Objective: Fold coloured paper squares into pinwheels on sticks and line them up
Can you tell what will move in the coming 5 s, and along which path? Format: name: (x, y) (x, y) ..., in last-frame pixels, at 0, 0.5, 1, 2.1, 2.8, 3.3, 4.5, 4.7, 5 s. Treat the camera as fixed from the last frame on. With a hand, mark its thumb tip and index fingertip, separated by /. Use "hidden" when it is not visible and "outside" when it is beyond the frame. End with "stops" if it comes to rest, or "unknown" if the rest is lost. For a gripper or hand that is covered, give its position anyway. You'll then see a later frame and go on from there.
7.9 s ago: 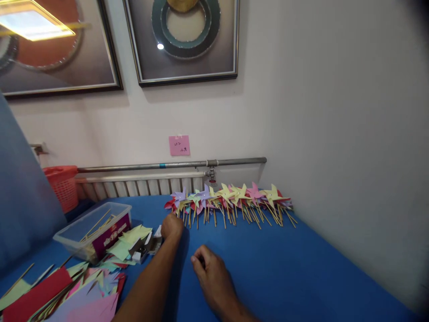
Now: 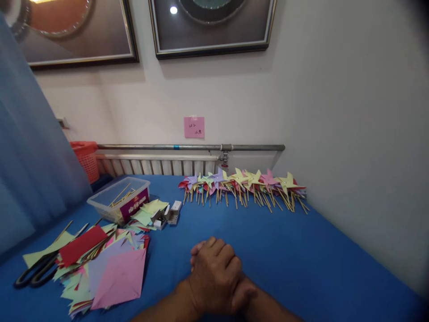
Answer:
purple paper square: (103, 263) (103, 263) (103, 263) (102, 217) (209, 222) (212, 226) stops
left hand: (253, 283)/(236, 273) (254, 283)/(236, 274) (209, 274)/(213, 270) (93, 205)/(100, 201) (197, 203)/(193, 201) unknown

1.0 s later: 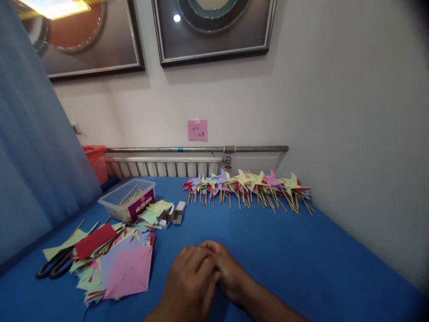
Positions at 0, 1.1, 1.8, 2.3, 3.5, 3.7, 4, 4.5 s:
purple paper square: (114, 259) (114, 215) (211, 221) (215, 225) stops
left hand: (212, 270)/(216, 267) (105, 204)/(111, 200) (201, 203)/(197, 201) unknown
right hand: (196, 246)/(199, 253) (194, 248)/(196, 254) (228, 214)/(213, 216) (220, 220)/(217, 218) (219, 219)/(214, 217) stops

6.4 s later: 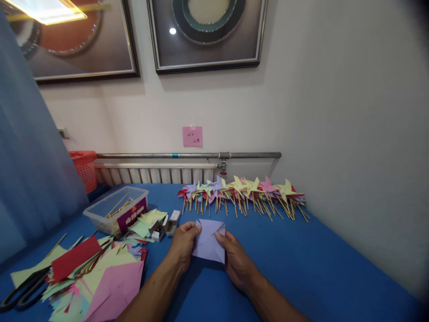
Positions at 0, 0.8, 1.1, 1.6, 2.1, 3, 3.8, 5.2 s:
purple paper square: (210, 241) (214, 241) (217, 241) (217, 239) (214, 236) (214, 240) (214, 239) (227, 231)
left hand: (205, 224)/(200, 230) (205, 230)/(207, 232) (206, 235)/(214, 238) (207, 235)/(214, 238) (212, 232)/(208, 237) (213, 232)/(206, 239) (214, 231)/(207, 238) (210, 239)/(217, 227)
right hand: (214, 231)/(208, 228) (213, 231)/(208, 234) (215, 229)/(210, 234) (213, 232)/(211, 232) (213, 232)/(212, 234) (213, 234)/(211, 233) (214, 235)/(212, 233) (223, 228)/(225, 226)

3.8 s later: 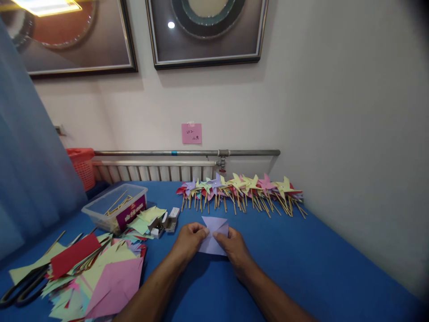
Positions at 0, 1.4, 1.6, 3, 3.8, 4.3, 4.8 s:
purple paper square: (213, 235) (226, 228) (222, 229) (215, 231) (214, 228) stops
left hand: (213, 227)/(206, 235) (209, 235)/(216, 223) (207, 236)/(217, 232) (207, 231)/(211, 235) (210, 229)/(206, 227) (212, 234)/(203, 237) (214, 231)/(203, 237)
right hand: (213, 231)/(211, 229) (223, 224)/(224, 222) (219, 226)/(218, 224) (213, 233)/(211, 233) (215, 230)/(214, 230) (214, 236)/(214, 236) (212, 235)/(210, 232)

